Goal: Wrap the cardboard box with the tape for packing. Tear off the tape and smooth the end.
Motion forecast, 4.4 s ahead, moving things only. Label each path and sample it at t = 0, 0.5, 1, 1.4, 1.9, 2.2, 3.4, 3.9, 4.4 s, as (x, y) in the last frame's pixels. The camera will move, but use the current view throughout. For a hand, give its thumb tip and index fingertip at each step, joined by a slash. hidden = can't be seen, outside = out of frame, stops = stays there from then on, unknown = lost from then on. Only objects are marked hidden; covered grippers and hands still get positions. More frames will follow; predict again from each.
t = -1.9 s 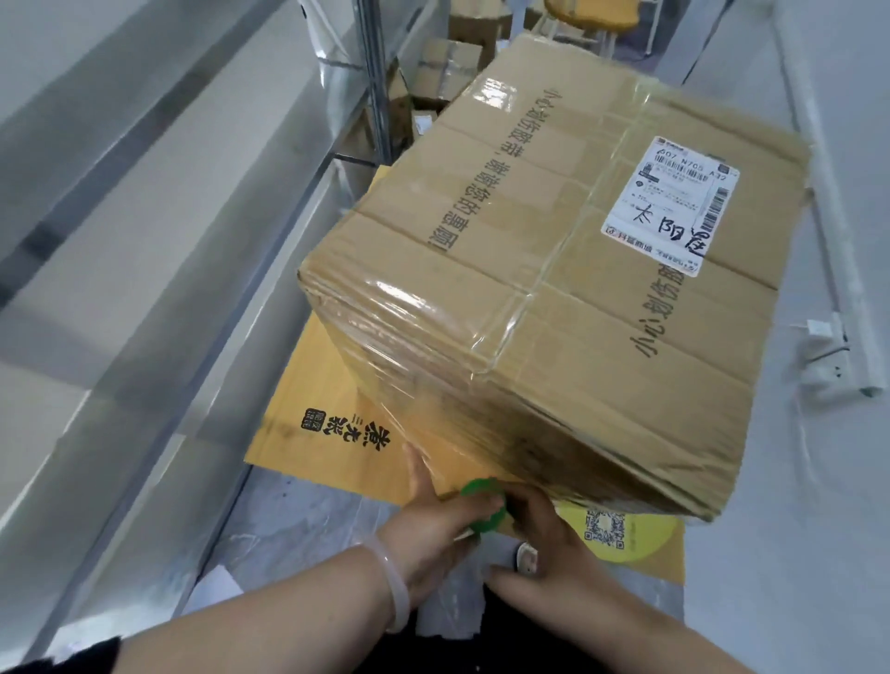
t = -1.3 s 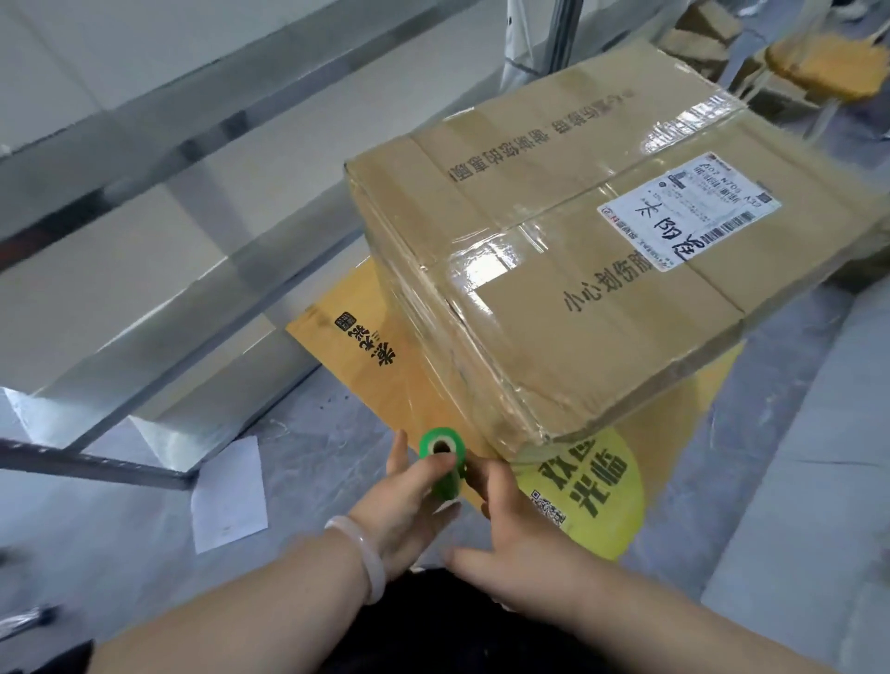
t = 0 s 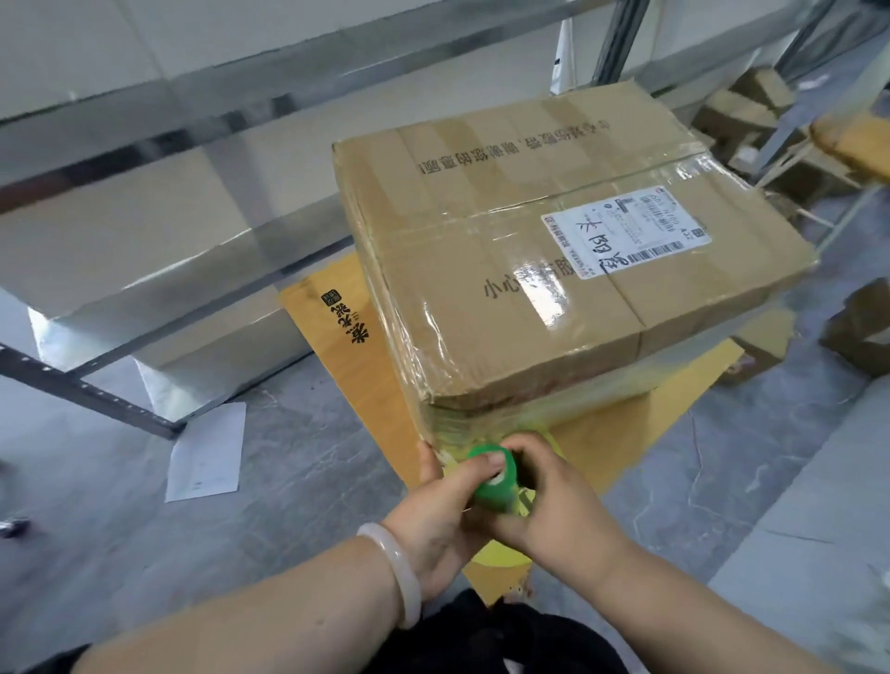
green roll of wrapping tape: (491, 477) (544, 451) (585, 432) (607, 419) (614, 401) (642, 370) (709, 386) (720, 393) (693, 408)
left hand: (515, 473)/(445, 428) (542, 429)/(450, 432) (603, 427)/(495, 420) (616, 391)/(494, 414) (625, 372)/(517, 396) (651, 339)/(544, 381) (613, 427)/(609, 414) (664, 356)/(647, 365) (660, 355)/(668, 370)
right hand: (469, 516)/(491, 462) (530, 492)/(535, 432) (571, 473)/(581, 423) (622, 459)/(598, 401) (647, 437)/(602, 388) (675, 397)/(621, 352) (682, 385)/(660, 369) (696, 382)/(671, 375) (654, 371)/(656, 371)

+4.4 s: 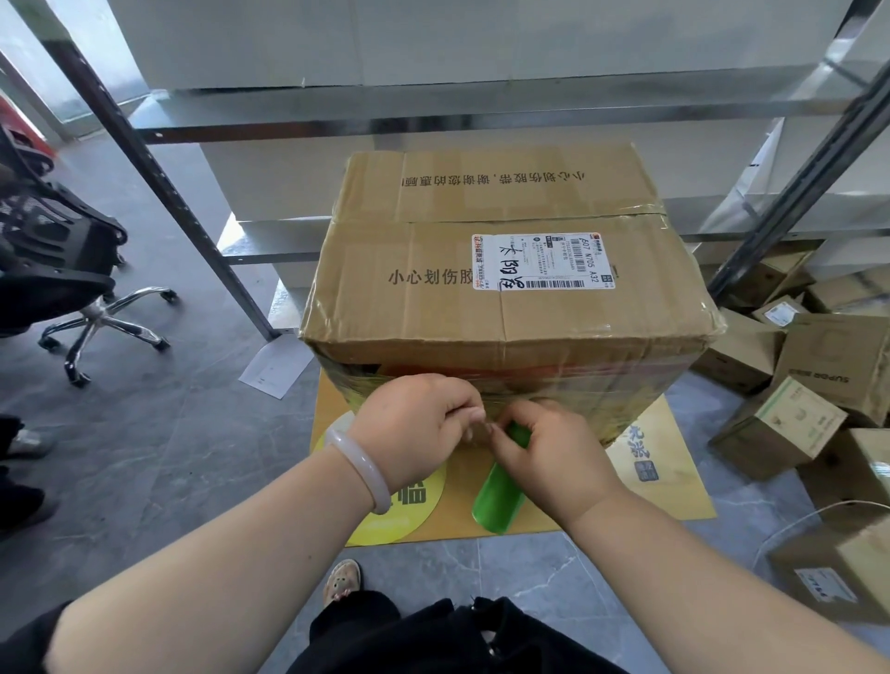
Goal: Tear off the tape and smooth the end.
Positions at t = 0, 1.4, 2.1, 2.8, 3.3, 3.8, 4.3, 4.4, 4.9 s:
green roll of wrapping tape: (503, 481) (519, 495) (532, 500) (531, 503) (526, 503) (510, 506) (506, 504) (505, 502) (538, 505)
left hand: (478, 405)/(479, 422) (474, 396)/(480, 413) (466, 402)/(474, 422) (473, 474)/(467, 468) (475, 493)/(483, 470) (486, 449)/(480, 463) (489, 448)/(484, 463) (488, 446)/(485, 462) (482, 430)/(486, 446)
right hand: (484, 425)/(496, 431) (526, 415)/(509, 453) (504, 434)/(518, 460) (482, 501)/(494, 468) (480, 506)/(493, 472) (471, 476)/(486, 469) (482, 464)/(497, 470) (484, 458)/(497, 464) (529, 455)/(536, 466)

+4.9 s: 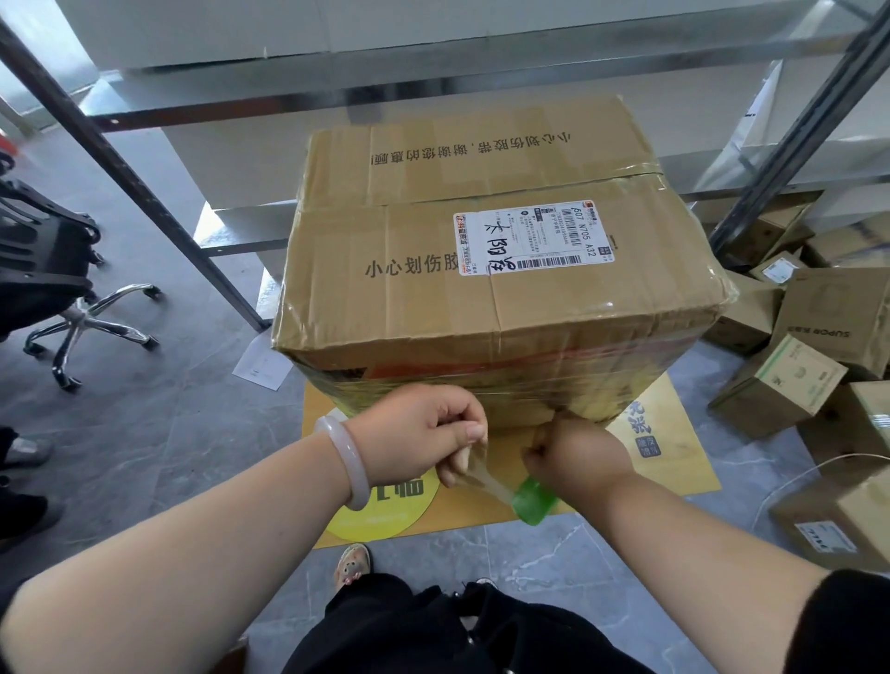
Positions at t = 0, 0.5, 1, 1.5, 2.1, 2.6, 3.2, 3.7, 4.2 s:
green roll of wrapping tape: (538, 492) (592, 491) (524, 478) (546, 464) (546, 464) (546, 464) (546, 464) (546, 464) hidden
left hand: (474, 424)/(478, 442) (458, 404)/(465, 422) (473, 407)/(483, 424) (481, 406)/(486, 422) (483, 402)/(480, 405) (472, 401)/(474, 399) (475, 379)/(486, 379) (476, 378)/(483, 385) (457, 351)/(448, 390)
right hand: (526, 441)/(534, 451) (572, 451)/(588, 461) (518, 496)/(530, 468) (474, 480)/(485, 432) (466, 422)/(472, 424) (492, 433)/(492, 441) (465, 454)/(468, 445) (461, 431)/(463, 442) (479, 418)/(479, 434)

